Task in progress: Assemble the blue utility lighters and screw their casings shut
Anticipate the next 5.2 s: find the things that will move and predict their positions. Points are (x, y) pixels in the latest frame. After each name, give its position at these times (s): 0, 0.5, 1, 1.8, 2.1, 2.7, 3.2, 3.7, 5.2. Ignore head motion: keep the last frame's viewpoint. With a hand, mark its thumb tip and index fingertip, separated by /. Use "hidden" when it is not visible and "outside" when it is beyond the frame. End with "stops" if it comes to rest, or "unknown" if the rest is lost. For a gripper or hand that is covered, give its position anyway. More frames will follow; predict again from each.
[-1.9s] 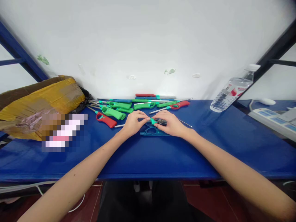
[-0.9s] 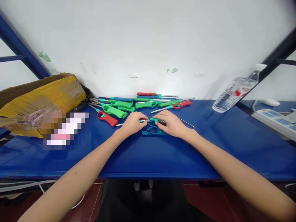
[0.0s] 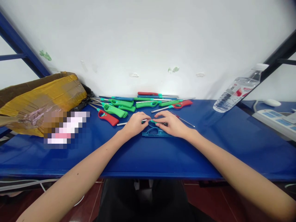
left hand: (148, 121)/(152, 120) (154, 126)/(154, 123) (157, 126)/(158, 123) (156, 126)/(156, 124) (155, 126)/(156, 124) (154, 126)/(156, 123) (154, 125)/(154, 122) (154, 125)/(153, 123) (154, 125)/(152, 123)
right hand: (157, 125)/(151, 123) (160, 122)/(157, 121) (163, 125)/(162, 126) (163, 122)/(162, 122) (163, 121)/(162, 122) (162, 125)/(161, 124) (161, 120)/(159, 119) (162, 122)/(159, 122) (161, 124)/(157, 123)

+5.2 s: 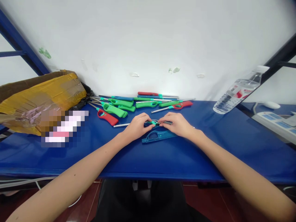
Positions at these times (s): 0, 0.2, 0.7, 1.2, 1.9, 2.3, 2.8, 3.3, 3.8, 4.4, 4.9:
left hand: (154, 125)/(152, 124) (154, 125)/(152, 124) (154, 125)/(152, 123) (154, 128)/(153, 124) (153, 129)/(152, 119) (144, 127)/(147, 123) (145, 128)/(150, 123) (145, 126)/(150, 122) (143, 127)/(156, 124) (147, 126)/(155, 125) (148, 127)/(151, 123)

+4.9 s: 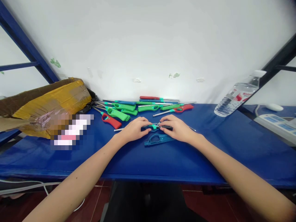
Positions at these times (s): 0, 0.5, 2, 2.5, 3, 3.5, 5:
right hand: (162, 129)/(158, 127) (161, 129)/(158, 127) (159, 129)/(155, 126) (160, 129)/(154, 123) (159, 130)/(154, 126) (161, 128)/(156, 123) (160, 130)/(155, 126)

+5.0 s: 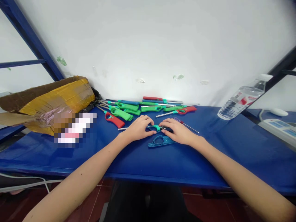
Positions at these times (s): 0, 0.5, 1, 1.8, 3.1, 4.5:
left hand: (156, 133)/(154, 127) (154, 132)/(151, 129) (154, 131)/(152, 129) (156, 134)/(158, 123) (157, 133)/(160, 124) (156, 132)/(152, 128)
right hand: (163, 131)/(158, 127) (163, 131)/(157, 126) (163, 131)/(158, 126) (167, 127)/(161, 124) (167, 126)/(165, 126) (166, 126)/(160, 122)

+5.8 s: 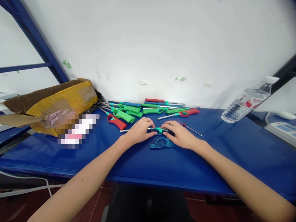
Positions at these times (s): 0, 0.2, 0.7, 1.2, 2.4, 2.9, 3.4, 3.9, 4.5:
right hand: (165, 133)/(159, 129) (165, 133)/(159, 129) (165, 133)/(160, 130) (165, 133)/(162, 130) (165, 132)/(161, 129) (165, 132)/(160, 128) (167, 131)/(162, 127) (171, 131)/(169, 131) (172, 131)/(167, 131)

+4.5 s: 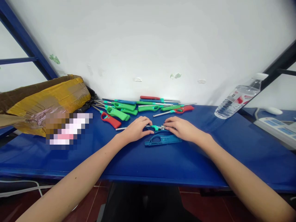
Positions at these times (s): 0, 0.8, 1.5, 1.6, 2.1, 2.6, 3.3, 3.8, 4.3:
left hand: (154, 133)/(153, 128) (153, 132)/(151, 127) (152, 133)/(149, 127) (152, 133)/(149, 128) (150, 129)/(149, 129) (149, 132)/(149, 129) (148, 128)/(153, 127) (145, 129)/(148, 128) (145, 129)/(149, 127)
right hand: (167, 128)/(162, 128) (170, 124)/(167, 123) (163, 130)/(158, 129) (164, 130)/(158, 129) (163, 130)/(159, 129) (163, 130)/(158, 129) (166, 130)/(163, 130) stops

